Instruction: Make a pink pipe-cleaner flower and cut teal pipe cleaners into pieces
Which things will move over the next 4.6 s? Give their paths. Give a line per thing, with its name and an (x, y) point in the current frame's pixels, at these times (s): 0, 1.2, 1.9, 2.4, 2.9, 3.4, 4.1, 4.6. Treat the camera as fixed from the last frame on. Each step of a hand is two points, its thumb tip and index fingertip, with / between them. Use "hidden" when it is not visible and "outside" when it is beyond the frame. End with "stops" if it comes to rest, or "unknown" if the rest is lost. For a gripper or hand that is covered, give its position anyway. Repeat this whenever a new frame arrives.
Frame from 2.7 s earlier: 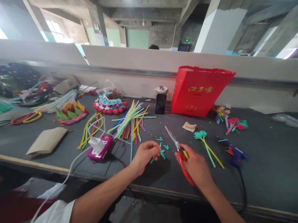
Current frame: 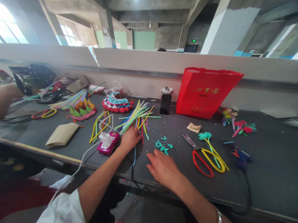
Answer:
light blue pipe cleaner: hidden hidden hidden hidden (147, 130) (147, 130) (138, 152) (154, 163)
left hand: (140, 135)/(139, 135) (142, 135)/(141, 137) (147, 133)/(146, 136) (148, 128)/(147, 132) (146, 128)/(146, 130) (148, 128)/(146, 129) (144, 125)/(144, 123) (149, 123)/(148, 120)
right hand: (150, 164)/(149, 160) (147, 154)/(148, 138) (145, 144)/(144, 134) (146, 142)/(141, 135) (148, 139)/(150, 134) (144, 137)/(148, 135) (141, 181)/(146, 195) (178, 182)/(190, 200)

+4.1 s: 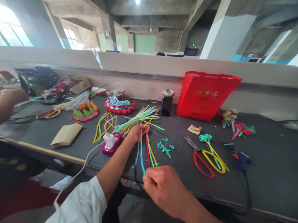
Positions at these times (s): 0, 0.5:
light blue pipe cleaner: (142, 152) (157, 162)
right hand: (144, 179)/(149, 193) (181, 180)/(191, 198)

